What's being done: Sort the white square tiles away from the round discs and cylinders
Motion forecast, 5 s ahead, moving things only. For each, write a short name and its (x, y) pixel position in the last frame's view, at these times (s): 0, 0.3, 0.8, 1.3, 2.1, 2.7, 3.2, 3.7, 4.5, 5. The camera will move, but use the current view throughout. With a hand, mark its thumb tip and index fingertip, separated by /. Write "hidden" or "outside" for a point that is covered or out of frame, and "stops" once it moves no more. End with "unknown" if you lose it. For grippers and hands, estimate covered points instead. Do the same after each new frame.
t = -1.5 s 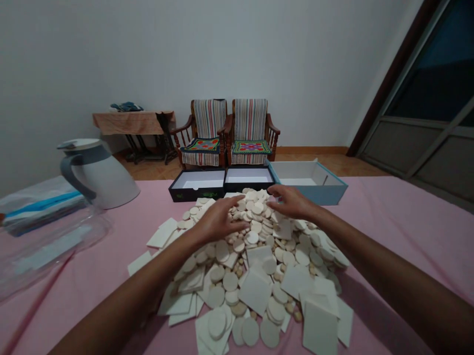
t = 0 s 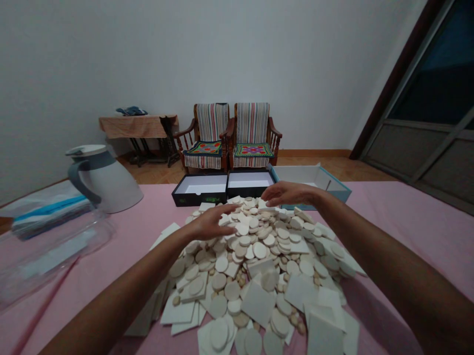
pile of white tiles, discs and cylinders: (248, 274) (239, 271) (240, 269) (238, 268) (237, 265) (245, 265) (254, 276) (241, 260) (238, 267) (246, 271)
left hand: (234, 231)/(238, 208) (210, 215)/(200, 210) (216, 209)/(206, 212) (218, 212)/(213, 210) (224, 214)/(231, 207) (241, 217)/(247, 201) (269, 251)/(275, 214) outside/(365, 347) (310, 275)/(307, 272) (243, 237)/(249, 227)
right hand: (267, 207)/(262, 204) (251, 208)/(261, 205) (244, 207)/(254, 210) (243, 208)/(249, 207) (239, 217)/(240, 212) (256, 221)/(248, 218) (303, 210)/(300, 208) (306, 216)/(312, 220) (289, 215)/(290, 215) (288, 219)/(298, 222)

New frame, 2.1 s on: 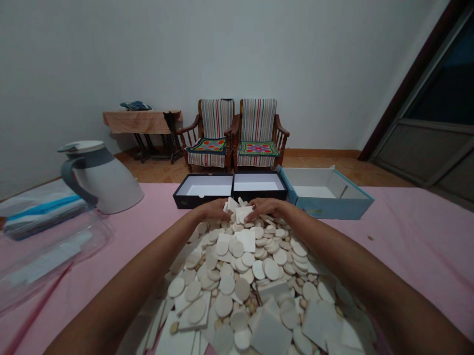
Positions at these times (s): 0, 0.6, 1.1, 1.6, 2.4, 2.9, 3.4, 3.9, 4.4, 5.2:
pile of white tiles, discs and cylinders: (243, 280) (254, 285) (265, 299) (248, 275) (245, 284) (255, 288) (246, 282) (239, 278) (245, 292) (235, 275)
left hand: (229, 221)/(237, 212) (250, 227)/(256, 208) (285, 273)/(290, 226) outside (333, 303)/(327, 298) (252, 251)/(259, 239) outside (338, 339)/(338, 321) (287, 275)/(286, 256) (373, 345)/(372, 315)
right hand: (247, 225)/(246, 218) (266, 232)/(257, 226) (321, 222)/(316, 218) (321, 226)/(327, 230) (302, 224)/(302, 224) (300, 229)/(311, 232) (297, 230)/(307, 234) (283, 230)/(286, 230) (277, 217)/(278, 211) (376, 312)/(346, 249)

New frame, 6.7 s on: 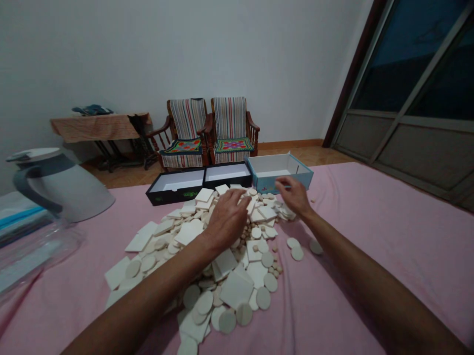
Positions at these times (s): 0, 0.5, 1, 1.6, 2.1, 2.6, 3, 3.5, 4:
pile of white tiles, discs and cylinders: (209, 256) (204, 245) (202, 245) (207, 253) (216, 254) stops
left hand: (244, 211)/(251, 200) (300, 266)/(302, 252) (313, 248)/(307, 245) (258, 214)/(261, 213) (214, 220)/(218, 215) (162, 211)/(161, 208) (161, 227)/(147, 234) (175, 223)/(158, 226) (177, 222)/(163, 231)

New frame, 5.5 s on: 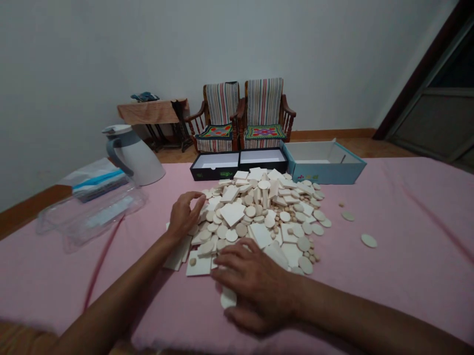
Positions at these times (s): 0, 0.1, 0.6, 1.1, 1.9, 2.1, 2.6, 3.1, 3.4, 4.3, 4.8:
pile of white tiles, discs and cylinders: (253, 221) (253, 221) (252, 218) (251, 222) (256, 219) (257, 217) (260, 217) (260, 217) (261, 224) (262, 218) (262, 216)
left hand: (204, 197)/(204, 198) (200, 196)/(201, 198) (197, 200)/(198, 202) (198, 200)/(199, 202) (187, 259)/(194, 214) (194, 239)/(198, 205) (201, 212)/(192, 204) (201, 191)/(192, 191) (210, 175)/(203, 175) (175, 254)/(185, 220) (187, 236)/(191, 219)
right hand: (231, 311)/(217, 279) (220, 331)/(208, 299) (243, 279)/(240, 269) (275, 205)/(269, 204) (201, 275)/(191, 251) (202, 256)/(199, 242) (200, 248)/(201, 240) (205, 225)/(205, 223) (236, 190)/(234, 189) (217, 277)/(208, 249) (211, 248)/(210, 243)

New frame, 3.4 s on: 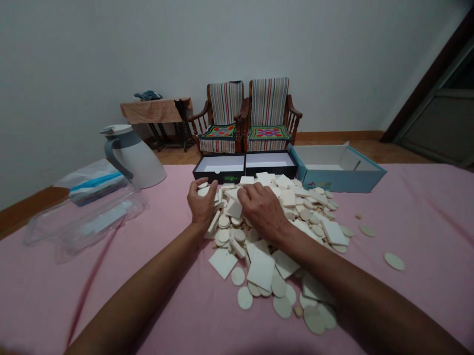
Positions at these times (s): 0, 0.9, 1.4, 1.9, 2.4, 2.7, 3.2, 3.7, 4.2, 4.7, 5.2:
pile of white tiles, discs and cylinders: (271, 239) (272, 230) (271, 227) (271, 228) (275, 243) (272, 241) (271, 243) (269, 242) (270, 238) (273, 236) (269, 223)
left hand: (215, 181)/(207, 181) (175, 271)/(187, 230) (189, 248)/(193, 228) (199, 245)/(197, 228) (240, 212)/(242, 193) (245, 202)/(247, 188) (208, 231)/(206, 219) (203, 221)/(206, 206) (212, 220)/(209, 202) (228, 195)/(223, 180) outside/(362, 317)
right hand: (244, 200)/(241, 198) (222, 300)/(213, 266) (215, 265)/(215, 259) (215, 255)/(212, 250) (254, 208)/(246, 197) (277, 193)/(272, 179) (230, 205)/(228, 191) (274, 191)/(273, 183) (313, 199)/(309, 196) (327, 198)/(322, 195) (351, 261)/(338, 212)

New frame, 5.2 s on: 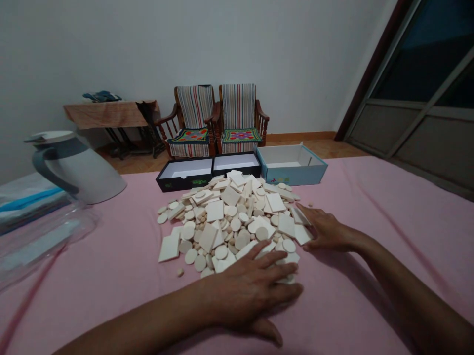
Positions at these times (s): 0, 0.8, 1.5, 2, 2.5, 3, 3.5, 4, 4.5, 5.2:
pile of white tiles, discs and cylinders: (234, 223) (229, 225) (231, 235) (231, 235) (229, 234) (232, 234) (231, 236) (232, 236) (232, 236) (230, 240)
left hand: (286, 343)/(303, 290) (268, 254)/(270, 251) (237, 234)/(240, 222) (232, 230)/(230, 218) (232, 230)/(233, 220) (218, 229)/(221, 219) (199, 228)/(202, 220) (198, 229)/(201, 222) (198, 230)/(203, 224) (193, 224)/(187, 206)
right hand: (305, 245)/(295, 205) (302, 234)/(290, 224) (257, 197)/(252, 187) (291, 183)/(289, 186) (267, 189)/(268, 190) (304, 189)/(300, 191) (324, 215)/(321, 211) (292, 223)/(286, 199) (299, 217)/(298, 212) (218, 208)/(217, 197)

